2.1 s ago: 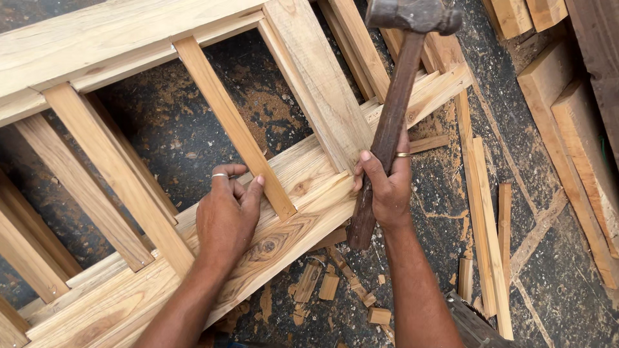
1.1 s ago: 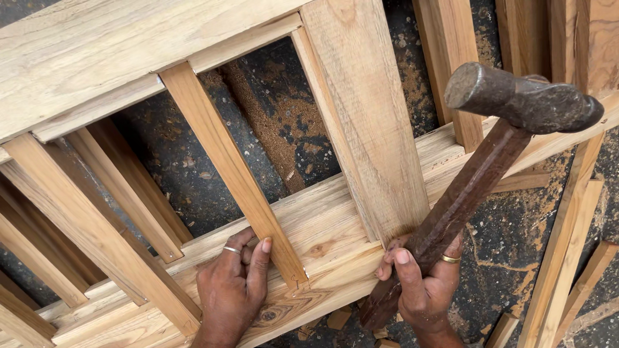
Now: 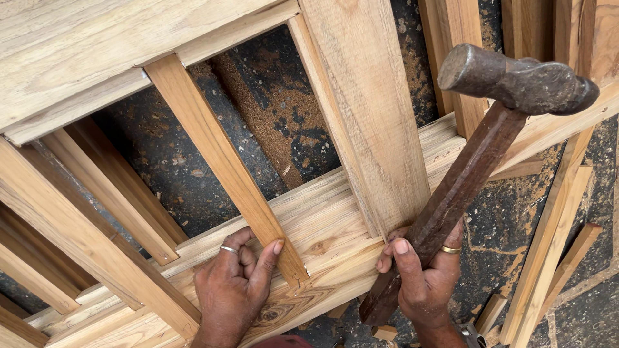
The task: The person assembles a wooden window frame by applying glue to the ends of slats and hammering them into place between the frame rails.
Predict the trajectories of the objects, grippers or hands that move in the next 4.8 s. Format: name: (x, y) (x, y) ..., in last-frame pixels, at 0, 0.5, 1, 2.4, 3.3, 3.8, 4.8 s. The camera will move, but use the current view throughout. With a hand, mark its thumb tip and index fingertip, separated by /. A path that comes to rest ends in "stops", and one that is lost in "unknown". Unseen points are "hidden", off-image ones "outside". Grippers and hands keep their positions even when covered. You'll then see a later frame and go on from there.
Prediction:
ball-peen hammer with wooden handle: (469, 174) (470, 172) (468, 169) (447, 176) (454, 174) (454, 173) (441, 183)
left hand: (276, 246)/(255, 233) (278, 248)/(257, 232) (281, 246)/(260, 227) (271, 248)/(262, 242) (272, 251)/(266, 245) (274, 250)/(269, 244) (275, 231)/(262, 235)
right hand: (403, 243)/(422, 212) (406, 241)/(431, 206) (405, 240)/(434, 202) (398, 234)/(436, 190) (399, 235)/(436, 193) (399, 236)/(432, 194) (395, 226)/(441, 179)

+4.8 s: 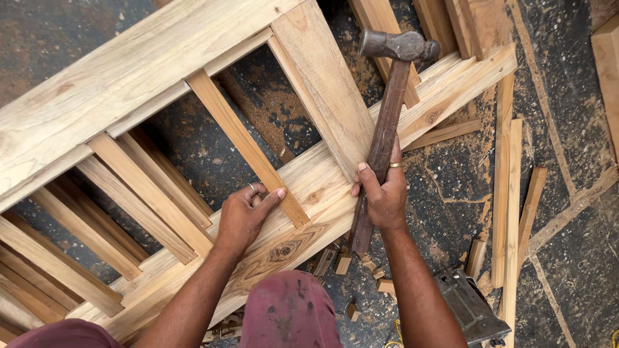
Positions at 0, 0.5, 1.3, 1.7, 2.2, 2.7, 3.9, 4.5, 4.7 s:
ball-peen hammer with wooden handle: (386, 130) (379, 193) (318, 281) (315, 274) (316, 269) (333, 273) (359, 288) (270, 277) (271, 288)
left hand: (282, 192)/(273, 202) (292, 190)/(268, 184) (293, 184)/(267, 174) (293, 182)/(266, 170) (294, 178)/(270, 166) (294, 182)/(267, 170) (250, 142)/(252, 162) (95, 299)/(111, 253) (169, 333)/(199, 310)
right hand: (363, 166)/(387, 129) (357, 223)/(385, 179) (301, 316)/(334, 290) (300, 314)/(333, 283) (303, 307)/(333, 277) (305, 310)/(344, 292) (356, 327)/(377, 271) (276, 327)/(271, 258) (271, 345)/(270, 281)

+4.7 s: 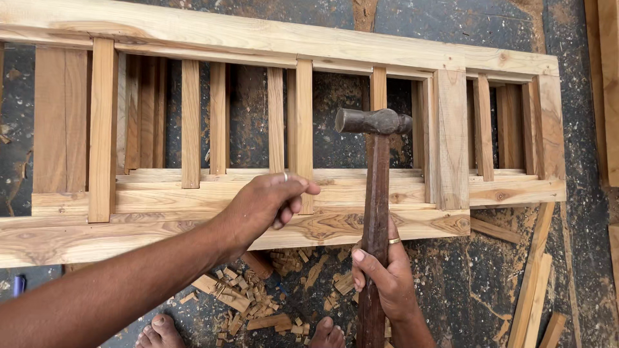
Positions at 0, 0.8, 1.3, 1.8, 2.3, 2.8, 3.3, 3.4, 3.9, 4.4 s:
ball-peen hammer with wooden handle: (377, 208) (407, 158) (413, 148) (388, 194) (329, 199) (358, 204) (356, 231) (355, 234) (366, 290) (369, 292)
bunch of small nails: hidden hidden hidden (293, 228) (300, 255) (301, 264) hidden hidden hidden hidden
left hand: (297, 194)/(313, 199) (287, 246)/(279, 217) (291, 215)/(278, 210) (275, 187)/(320, 189) (290, 213)/(339, 217) (300, 216)/(339, 220) (317, 304)/(314, 290) (316, 309)/(313, 296) (299, 213)/(302, 206) (298, 208)/(300, 202)
right hand: (357, 251)/(369, 210) (381, 199)/(382, 193) (390, 193)/(395, 178) (340, 251)/(389, 203) (307, 260)/(347, 212) (323, 254)/(368, 207) (326, 290)/(361, 239) (325, 296)/(359, 245) (355, 331)/(380, 297) (356, 330)/(376, 300)

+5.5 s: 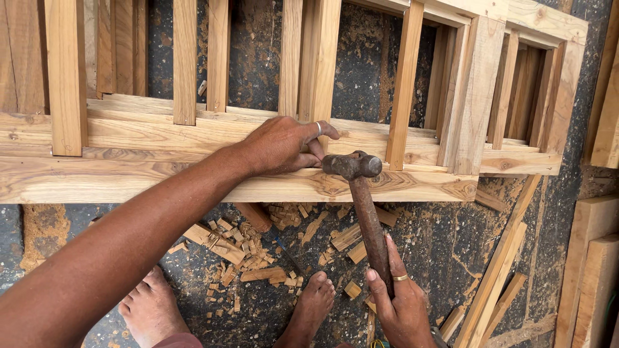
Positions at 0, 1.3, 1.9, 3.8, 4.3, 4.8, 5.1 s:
ball-peen hammer with wooden handle: (370, 227) (380, 216) (363, 207) (326, 239) (342, 262) stops
wooden window frame with slats: (198, 72) (198, 72) (198, 72) (198, 72) (198, 72) (334, 65) (351, 65)
left hand: (318, 163)/(335, 137) (327, 123)/(297, 119) (327, 125)/(294, 121) unknown
right hand: (372, 273)/(389, 235) (383, 259)/(408, 226) (361, 252)/(380, 215) (334, 262)/(339, 248) (406, 210)/(380, 202) (508, 204)/(483, 198) (497, 215)/(489, 203)

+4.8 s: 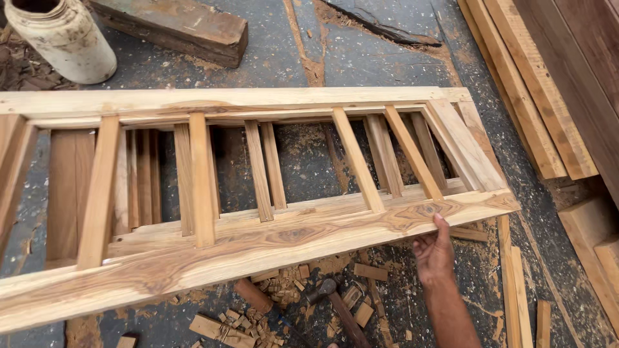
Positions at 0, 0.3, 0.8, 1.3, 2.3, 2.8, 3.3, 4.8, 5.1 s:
ball-peen hammer with wooden handle: (342, 313) (342, 313) (342, 313) (342, 313) (342, 313) (349, 330) outside (333, 267) (326, 265)
wooden window frame with slats: (280, 172) (293, 168) (300, 169) stops
right hand: (435, 218)/(424, 222) (437, 230)/(431, 225) (294, 281)/(293, 263) (266, 295)/(270, 281) (334, 290)/(338, 285) (348, 338)/(355, 323) outside/(361, 341) (345, 313)/(353, 284) (343, 310)/(350, 280)

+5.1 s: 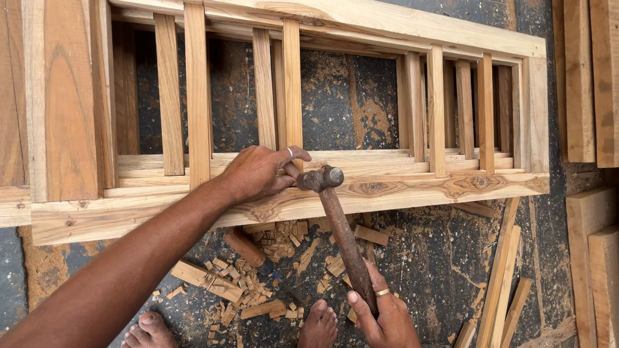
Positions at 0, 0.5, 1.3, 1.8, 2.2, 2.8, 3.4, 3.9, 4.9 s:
ball-peen hammer with wooden handle: (344, 237) (349, 232) (396, 108) (404, 119) (403, 115) (411, 191) (329, 225) (327, 217) (342, 225)
left hand: (295, 182)/(307, 159) (295, 183)/(305, 156) (284, 174)/(278, 173) (291, 182)/(276, 180) (294, 176)/(280, 174) (292, 154)/(276, 160) (291, 145)/(269, 159) (290, 144)/(270, 157) (291, 139)/(270, 152)
right hand: (355, 292)/(367, 256) (357, 290)/(368, 254) (378, 182)/(385, 159) (373, 189)/(377, 178) (377, 185)/(379, 176) (380, 240)/(386, 227) (342, 259)/(356, 217) (336, 252)/(352, 214) (338, 253)/(359, 218)

